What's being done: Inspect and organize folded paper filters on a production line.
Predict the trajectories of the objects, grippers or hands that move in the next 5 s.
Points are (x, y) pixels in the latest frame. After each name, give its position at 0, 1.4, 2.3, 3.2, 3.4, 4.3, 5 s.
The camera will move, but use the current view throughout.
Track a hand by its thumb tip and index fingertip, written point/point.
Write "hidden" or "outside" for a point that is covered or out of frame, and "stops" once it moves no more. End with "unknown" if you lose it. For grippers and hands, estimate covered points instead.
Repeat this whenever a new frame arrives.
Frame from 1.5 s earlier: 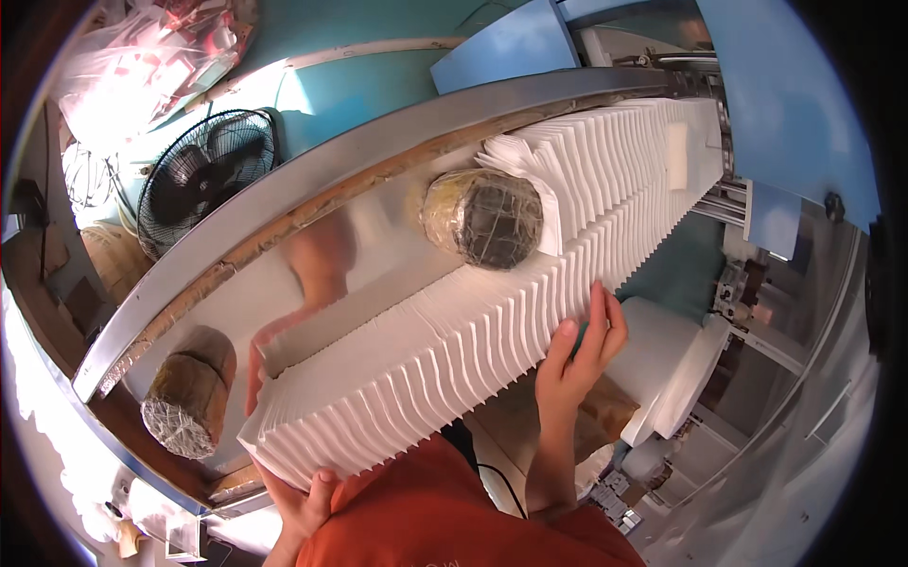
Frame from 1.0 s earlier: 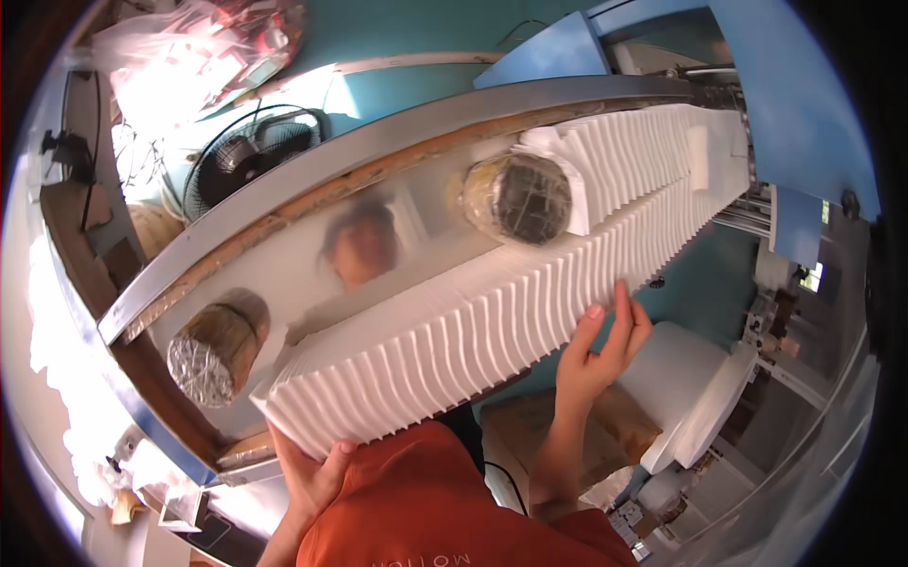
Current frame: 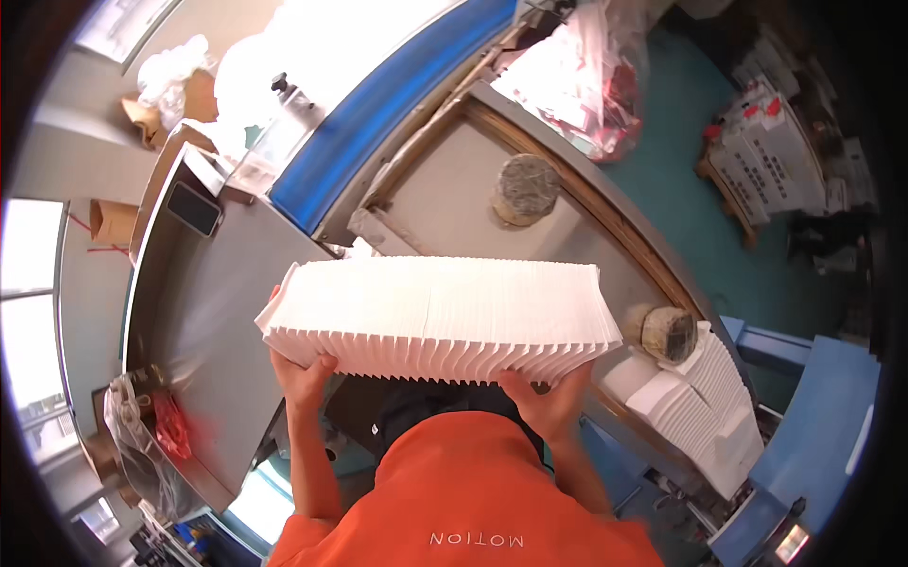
long stack of white folded paper filters: (437, 318) (221, 278) (262, 323) (270, 317) (259, 331) (262, 320) (260, 329)
left hand: (329, 358)/(282, 296) (188, 240)/(173, 250) (226, 372)/(220, 394) (235, 368)/(224, 391) (233, 372)/(224, 397) (222, 369)/(215, 391) (225, 367)/(220, 394)
right hand: (495, 376)/(553, 318) (266, 296)/(279, 297) (290, 237)/(303, 242) (306, 230)/(318, 235) (294, 251)/(299, 261) (286, 271)/(291, 277) (298, 262)/(301, 272)

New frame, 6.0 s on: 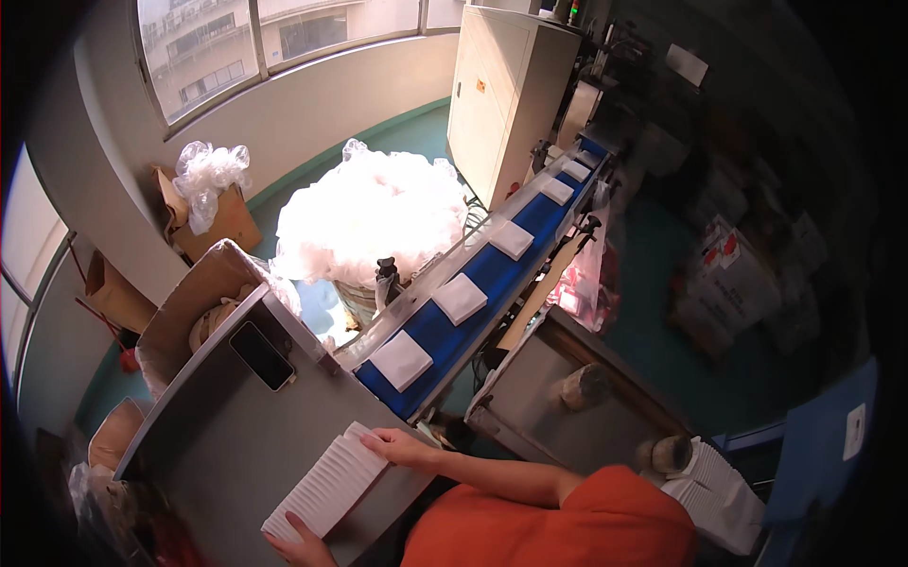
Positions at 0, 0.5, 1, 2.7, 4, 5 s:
long stack of white folded paper filters: (326, 489) (333, 476) (338, 479) (334, 475) (339, 467) (336, 467)
right hand: (359, 442)/(361, 444) (373, 424)/(376, 426) (389, 410)/(390, 415) (374, 429)/(375, 430) (366, 434)/(368, 433) (373, 430)/(370, 433)

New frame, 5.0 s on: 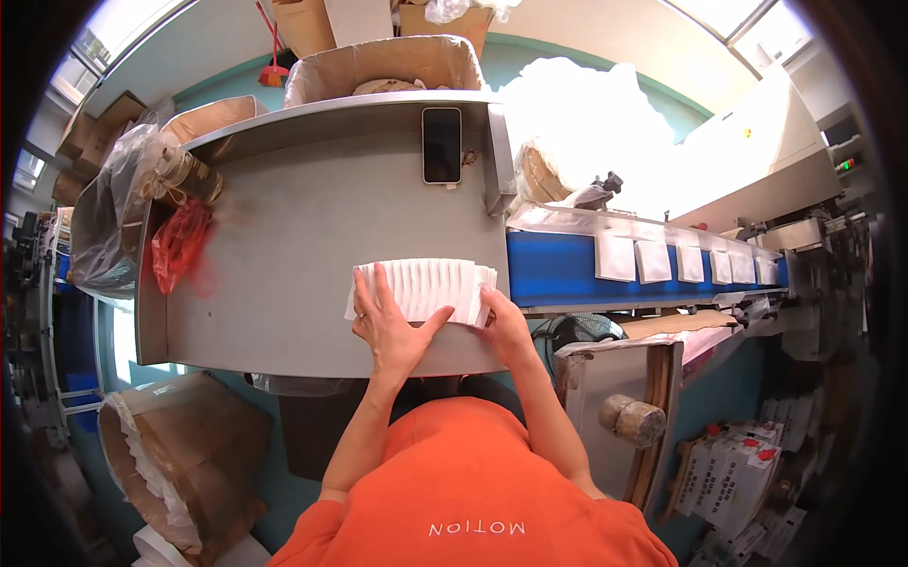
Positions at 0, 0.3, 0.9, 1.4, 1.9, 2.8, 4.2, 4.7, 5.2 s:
long stack of white folded paper filters: (420, 291) (435, 291) (418, 284) (434, 287) (430, 283) (442, 281) (472, 283) (469, 283) (480, 284)
square white paper filter bundle: hidden hidden (551, 256) (653, 274) (653, 274) (653, 274) hidden hidden hidden
square white paper filter bundle: hidden hidden hidden (503, 292) (563, 257) (563, 257) hidden hidden hidden
square white paper filter bundle: hidden hidden hidden hidden (509, 278) (616, 258) hidden hidden hidden
left hand: (446, 311)/(377, 266) (456, 312)/(392, 261) (446, 307)/(401, 260) (465, 308)/(426, 261) (459, 303)/(426, 259) (469, 303)/(446, 263) (476, 303)/(423, 260) (470, 298)/(426, 266) (480, 305)/(438, 266)
right hand: (482, 291)/(472, 290) (495, 282)/(487, 287) (525, 270)/(510, 275) (508, 296)/(499, 294) (509, 289)/(499, 290) (485, 283)/(472, 285) (493, 290)/(487, 292) (488, 281)/(484, 284) (498, 279)/(492, 283)

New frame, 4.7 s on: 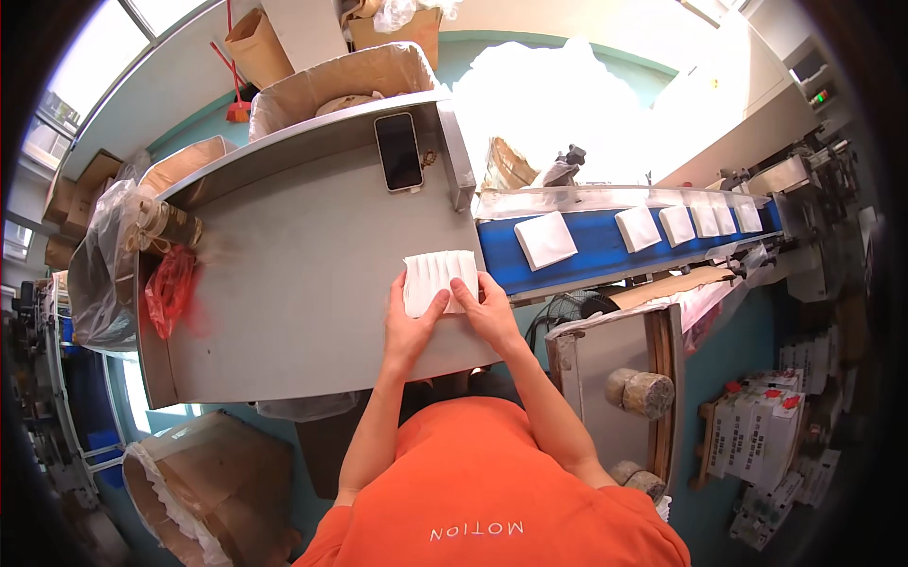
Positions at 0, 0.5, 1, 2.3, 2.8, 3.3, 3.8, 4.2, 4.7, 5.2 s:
long stack of white folded paper filters: (440, 282) (451, 281) (457, 282) (442, 279) (444, 273) (406, 262) (567, 301) hidden hidden hidden
square white paper filter bundle: hidden hidden hidden (471, 286) (522, 235) (522, 235) (522, 235) hidden hidden hidden
square white paper filter bundle: hidden hidden hidden hidden (465, 274) (481, 243) (609, 299) hidden hidden hidden
left hand: (447, 296)/(402, 273) (458, 301)/(413, 271) (462, 298)/(424, 268) (445, 289)/(431, 267) (448, 286)/(442, 264) (389, 283)/(409, 260) (587, 372)/(598, 360) (589, 525)/(601, 522) (592, 520)/(600, 500) (599, 521)/(600, 502)
right hand: (462, 277)/(462, 281) (473, 273)/(471, 278) (485, 270)/(478, 280) (475, 282)/(469, 281) (466, 271)/(454, 273) (467, 254)/(465, 258) (539, 462)/(539, 460) (593, 525)/(610, 531) (588, 559)/outside (593, 549)/(604, 556)

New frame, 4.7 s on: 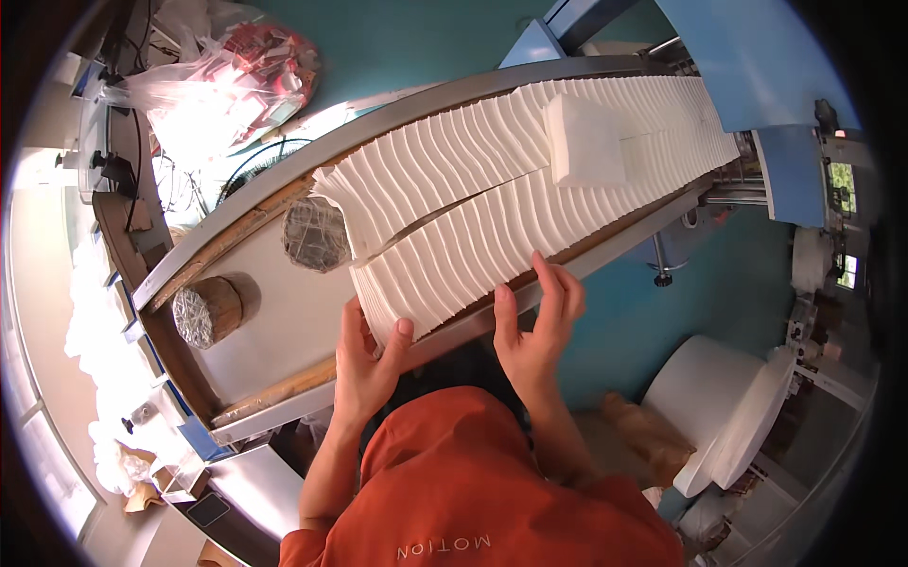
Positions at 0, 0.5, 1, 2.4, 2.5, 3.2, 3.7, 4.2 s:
short stack of white folded paper filters: (440, 269) (430, 267) (357, 341) (232, 486) (235, 480) (255, 493) (256, 503) (254, 493)
left hand: (407, 324)/(382, 294) (405, 315)/(381, 299) (381, 385)/(323, 358) (203, 492)/(197, 491) (226, 497)/(226, 497) (255, 488)/(255, 522) (258, 494)/(254, 521) (259, 490)/(252, 514)
right hand: (504, 288)/(538, 256) (481, 285)/(499, 258) (390, 385)/(395, 329) (236, 485)/(251, 472) (236, 481)/(246, 460) (234, 477)/(242, 465) (242, 489)/(249, 477) (237, 476)/(244, 462)

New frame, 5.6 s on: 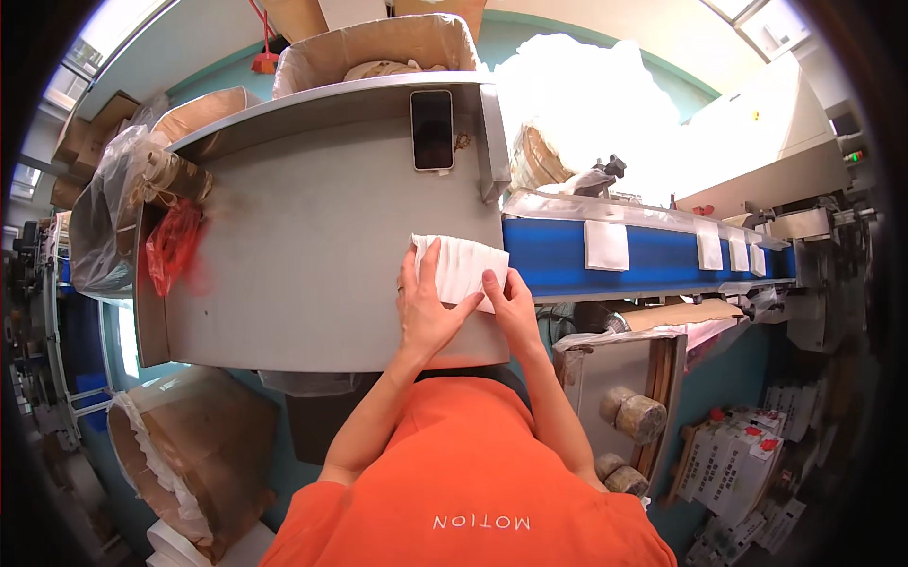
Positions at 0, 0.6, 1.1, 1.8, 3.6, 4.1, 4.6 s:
short stack of white folded paper filters: (460, 271) (461, 271) (461, 268) (453, 269) (526, 245) hidden hidden
left hand: (474, 295)/(434, 241) (473, 294)/(446, 243) (471, 289)/(431, 240) (469, 290)/(439, 249) (511, 275)/(535, 259) (583, 524)/(570, 522) (631, 412)/(661, 380)
right hand: (492, 272)/(480, 275) (485, 277)/(478, 274) (482, 272)/(480, 271) (502, 277)/(493, 276) (511, 397)/(508, 396) (560, 529)/(570, 564) (553, 537)/(570, 553)

